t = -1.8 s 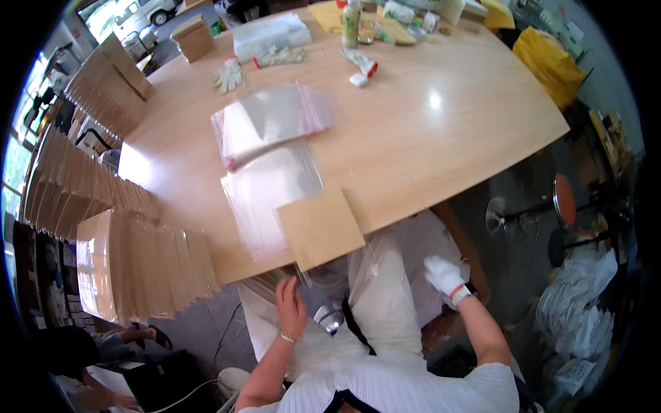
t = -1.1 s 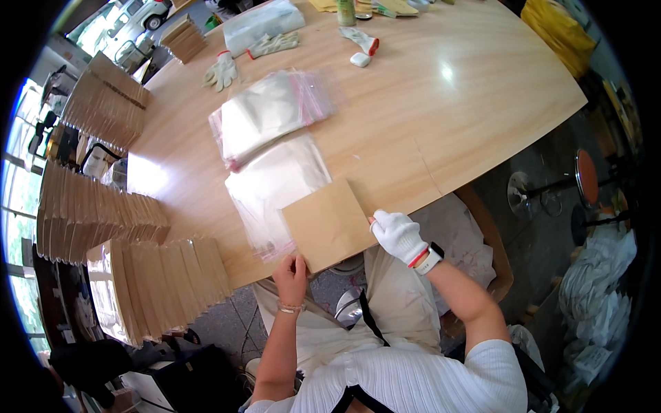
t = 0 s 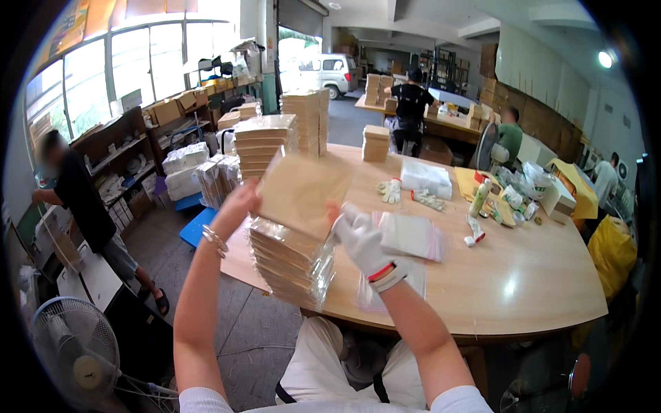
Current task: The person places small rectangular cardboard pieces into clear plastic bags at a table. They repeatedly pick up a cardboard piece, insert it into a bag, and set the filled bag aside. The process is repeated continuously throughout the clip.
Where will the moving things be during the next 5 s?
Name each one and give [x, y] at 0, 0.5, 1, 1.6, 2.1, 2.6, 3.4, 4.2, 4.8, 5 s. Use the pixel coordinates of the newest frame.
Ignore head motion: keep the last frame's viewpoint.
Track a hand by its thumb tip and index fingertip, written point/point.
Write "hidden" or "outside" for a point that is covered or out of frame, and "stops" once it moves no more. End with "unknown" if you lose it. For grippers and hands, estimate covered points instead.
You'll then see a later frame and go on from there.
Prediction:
cardboard piece in clear plastic bag: [303, 193] [305, 209] stops
left hand: [258, 192]/[266, 191] [228, 277]/[222, 265] [227, 376]/[220, 371] [237, 377]/[235, 369] [250, 384]/[248, 378] [266, 379]/[263, 374] [288, 367]/[286, 363] [287, 363]/[287, 359] [279, 367]/[279, 362] [292, 350]/[293, 347]
right hand: [333, 224]/[328, 213] [399, 306]/[395, 301] [475, 348]/[495, 332] [423, 336]/[421, 337] [443, 399]/[447, 393] [465, 410]/[469, 409] outside outside outside [438, 405]/[439, 408]

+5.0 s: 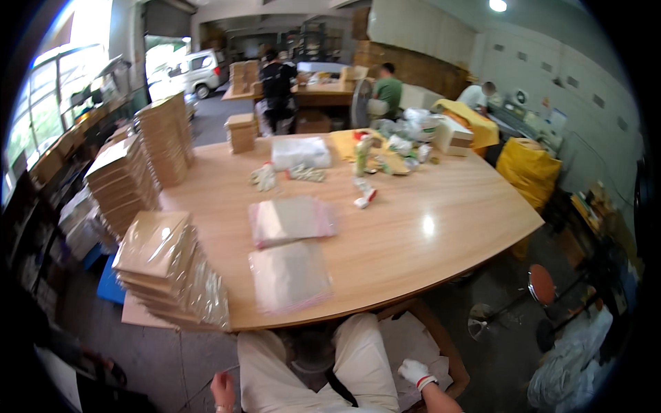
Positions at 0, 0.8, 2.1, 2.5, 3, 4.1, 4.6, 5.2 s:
bunch of clear plastic bags with pink strips: [292, 219] [292, 219] [301, 212] [300, 211] [290, 204] [298, 224] [291, 232] [377, 264]
left hand: [230, 375]/[230, 372] [289, 296]/[275, 283] [308, 220]/[307, 220] [309, 226]/[311, 217] [283, 189]/[279, 194] [284, 246]/[293, 240] [293, 260]/[299, 253] [360, 280]/[376, 270]
right hand: [402, 367]/[405, 368] [333, 288]/[334, 275] [330, 233]/[333, 223] [330, 220]/[333, 213] [344, 218]/[340, 221] [331, 219]/[320, 233] [322, 234]/[320, 235] [407, 276]/[406, 274]

